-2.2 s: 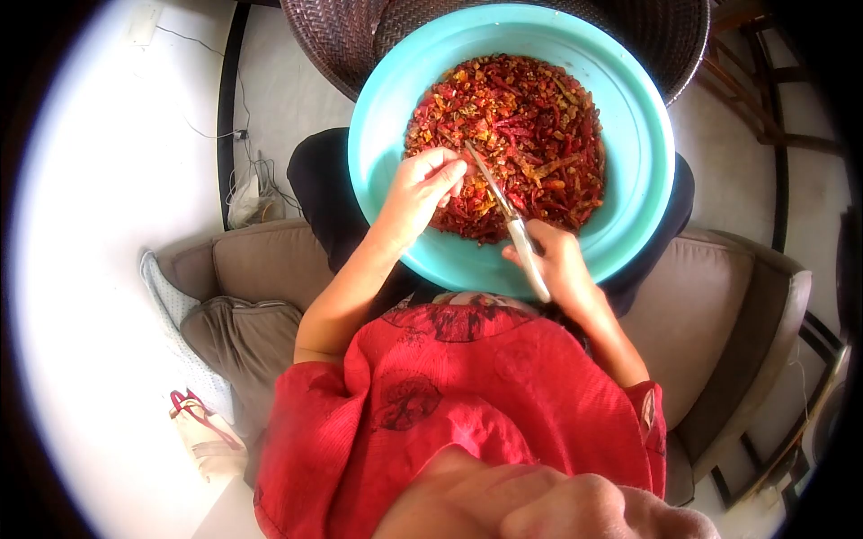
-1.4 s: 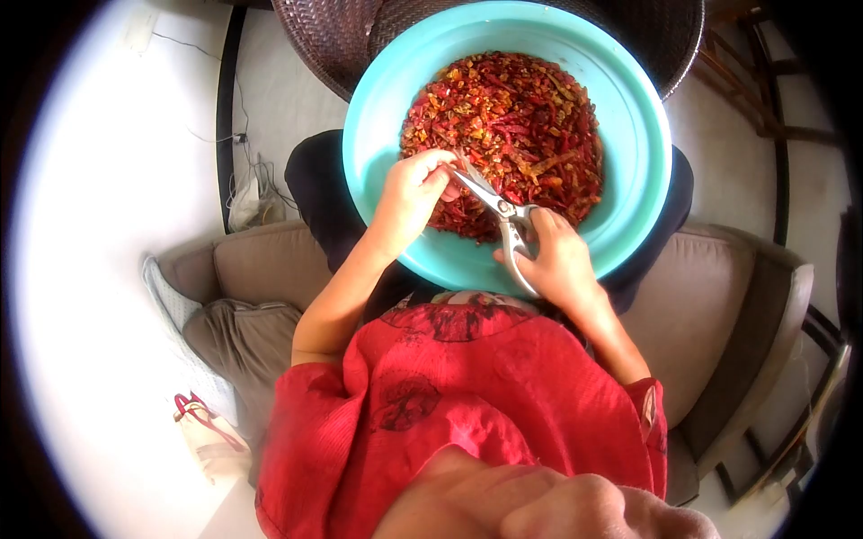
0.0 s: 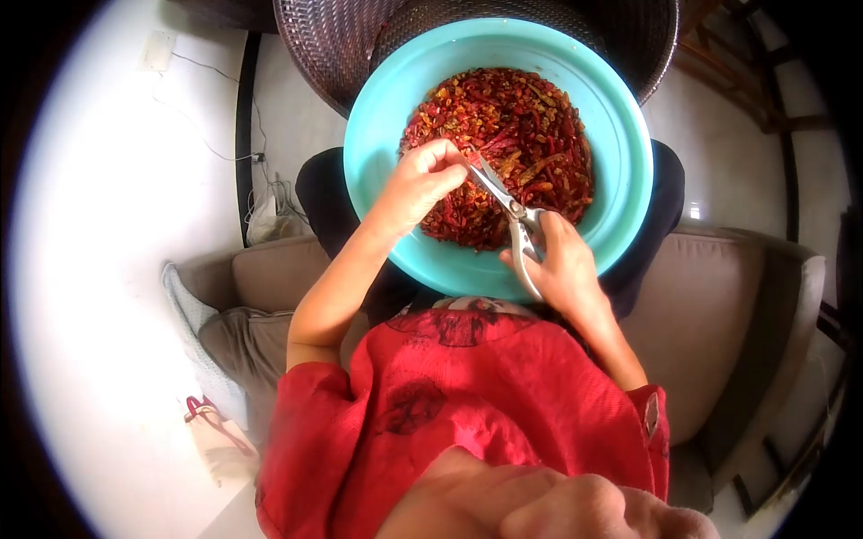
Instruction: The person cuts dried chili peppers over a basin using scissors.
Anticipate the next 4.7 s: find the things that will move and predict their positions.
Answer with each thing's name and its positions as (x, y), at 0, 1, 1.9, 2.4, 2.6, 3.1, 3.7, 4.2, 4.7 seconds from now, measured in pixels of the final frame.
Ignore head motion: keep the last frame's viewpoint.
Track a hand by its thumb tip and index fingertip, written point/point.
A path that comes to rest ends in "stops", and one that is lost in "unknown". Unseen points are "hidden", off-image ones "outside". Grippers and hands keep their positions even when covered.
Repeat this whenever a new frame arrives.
kitchen scissors with white handles: (516, 210) (493, 210) (495, 214) (493, 214) (497, 212) (554, 199) (500, 212) stops
dried red chili pepper: (468, 156) (439, 162) (442, 163) (445, 162) hidden hidden hidden hidden hidden
left hand: (466, 170)/(466, 172) (439, 172)/(440, 172) (439, 167)/(441, 170) (439, 170)/(442, 170) (441, 167)/(440, 158) (489, 148)/(487, 148) (454, 189)/(456, 169) (448, 180)/(450, 175) (448, 181)/(451, 171)
right hand: (510, 253)/(537, 229) (490, 248)/(518, 237) (485, 249)/(513, 242) (489, 250)/(516, 239) (491, 250)/(516, 241) (533, 236)/(539, 232) (485, 253)/(515, 234) (483, 248)/(511, 231) (483, 256)/(515, 232)

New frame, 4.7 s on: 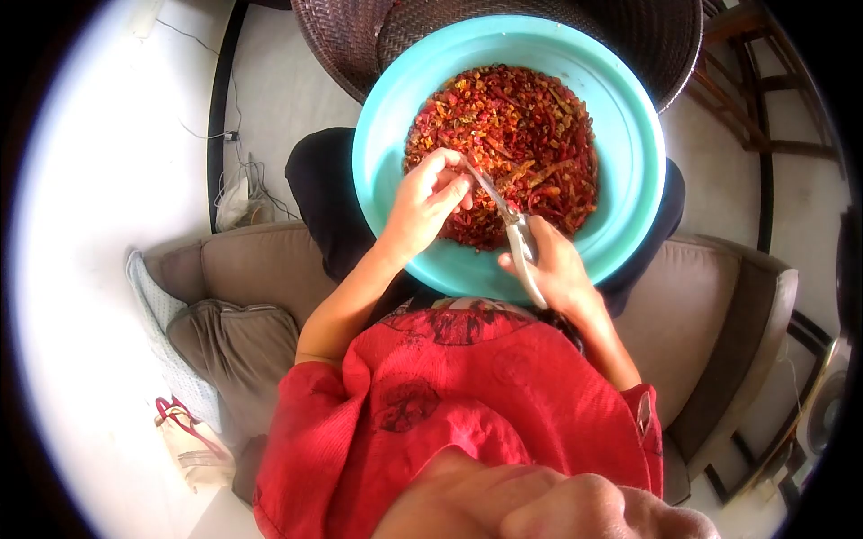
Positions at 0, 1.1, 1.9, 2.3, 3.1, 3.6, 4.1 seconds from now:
left hand: (467, 180)/(470, 169) (461, 173)/(463, 169) (465, 178)/(464, 177) (462, 174)/(465, 175) (457, 170)/(461, 169) (462, 175)/(460, 168) (455, 168)/(452, 164)
right hand: (498, 260)/(526, 236) (498, 258)/(524, 246) (499, 253)/(519, 254) (497, 256)/(523, 238) (498, 256)/(524, 232) (504, 244)/(533, 240) (503, 251)/(521, 242)

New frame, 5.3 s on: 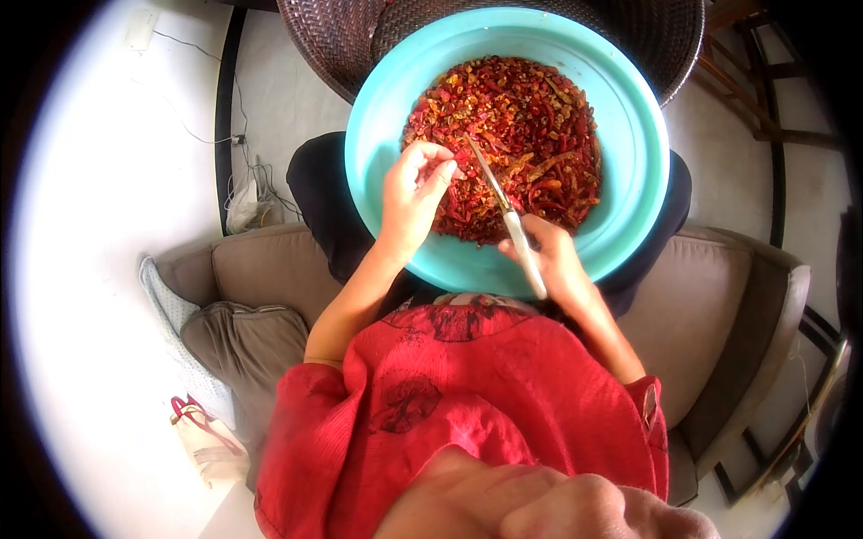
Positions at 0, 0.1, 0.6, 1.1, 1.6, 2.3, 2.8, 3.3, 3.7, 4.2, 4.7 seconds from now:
kitchen scissors with white handles: (508, 212) (510, 214) (507, 215) (504, 216) (496, 215) (499, 219) (497, 218) (503, 220) (498, 221) (595, 197) (522, 211)
left hand: (454, 166)/(452, 160) (452, 163)/(449, 159) (455, 168)/(453, 162) (454, 167)/(452, 161) (443, 162)/(446, 160) (447, 164)/(451, 158) (446, 167)/(448, 163) (446, 166)/(446, 159) (455, 169)/(455, 167) (508, 180)/(508, 167) (453, 175)/(458, 160)
right hand: (496, 247)/(515, 242) (496, 251)/(517, 239) (498, 249)/(519, 244) (491, 256)/(516, 242) (485, 257)/(515, 233) (488, 259)/(515, 239) (490, 250)/(508, 244) (493, 259)/(516, 245) (490, 254)/(503, 244) (576, 223)/(570, 224) (515, 254)/(540, 241)

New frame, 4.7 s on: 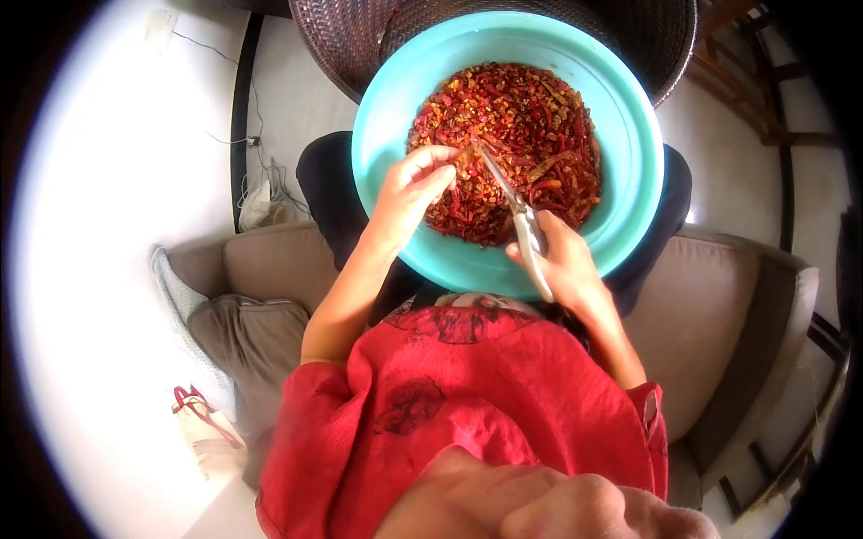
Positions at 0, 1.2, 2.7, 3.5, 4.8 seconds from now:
kitchen scissors with white handles: (519, 208) (501, 214) (500, 218) (501, 216) (492, 217)
right hand: (512, 249)/(538, 237) (488, 254)/(515, 235) (489, 255)/(511, 246) (488, 252)/(513, 245) (479, 255)/(508, 236)

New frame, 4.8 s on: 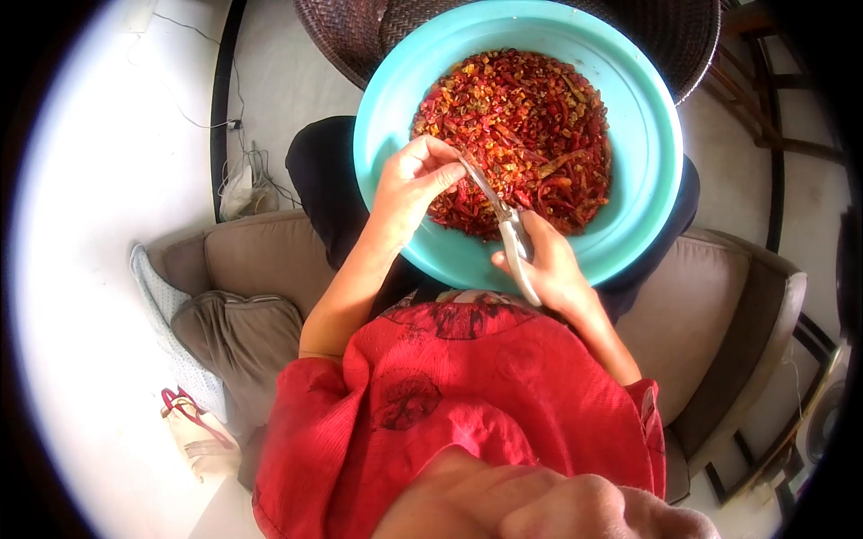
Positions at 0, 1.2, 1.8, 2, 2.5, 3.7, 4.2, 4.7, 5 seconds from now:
kitchen scissors with white handles: (504, 216) (503, 214) (507, 216) (507, 216) (623, 202) (520, 214) (517, 212) (518, 215) (516, 222)
dried yellow-brown chili pepper: (558, 163) (558, 163) (558, 163) (558, 163) hidden (474, 156) (474, 160) stops
left hand: (461, 166)/(456, 160) (456, 164)/(457, 160) (462, 165)/(462, 162) (469, 163)/(468, 162) (564, 171)/(556, 160) (470, 170)/(476, 158) (470, 173)/(475, 165) (470, 175)/(473, 171) (473, 179)/(476, 177)
right hand: (492, 257)/(519, 236) (493, 251)/(519, 239) (502, 256)/(528, 243) (507, 253)/(531, 247) (591, 236)/(597, 236) (507, 257)/(531, 239) (503, 255)/(531, 237) (507, 257)/(534, 239) (506, 262)/(529, 251)

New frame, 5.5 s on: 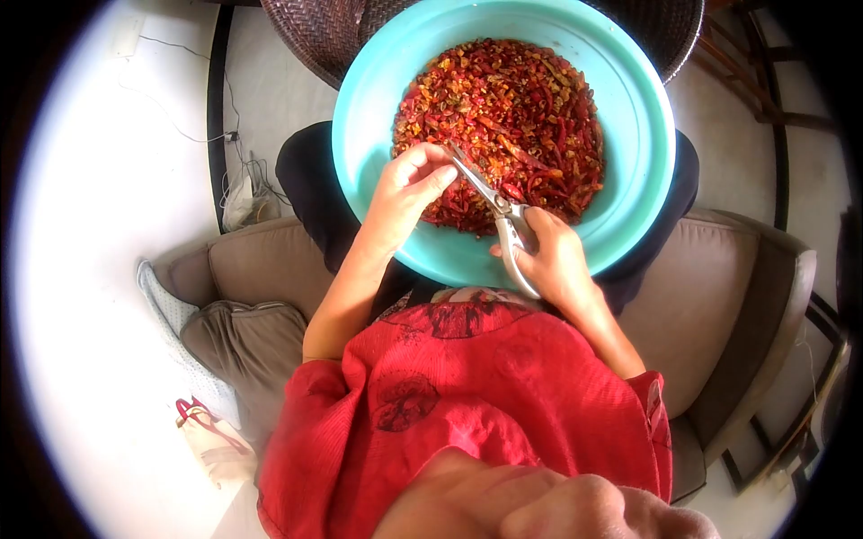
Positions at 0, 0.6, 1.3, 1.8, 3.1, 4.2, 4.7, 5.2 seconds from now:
left hand: (454, 173)/(456, 168) (450, 171)/(451, 157) (455, 174)/(458, 166) (451, 172)/(454, 163) (442, 165)/(448, 153) (443, 163)/(444, 160) stops
right hand: (497, 247)/(527, 233) (496, 248)/(528, 226) (492, 243)/(524, 232) (494, 248)/(523, 225) (490, 248)/(515, 232) (486, 239)/(514, 225) (496, 249)/(496, 257) (489, 249)/(518, 220)

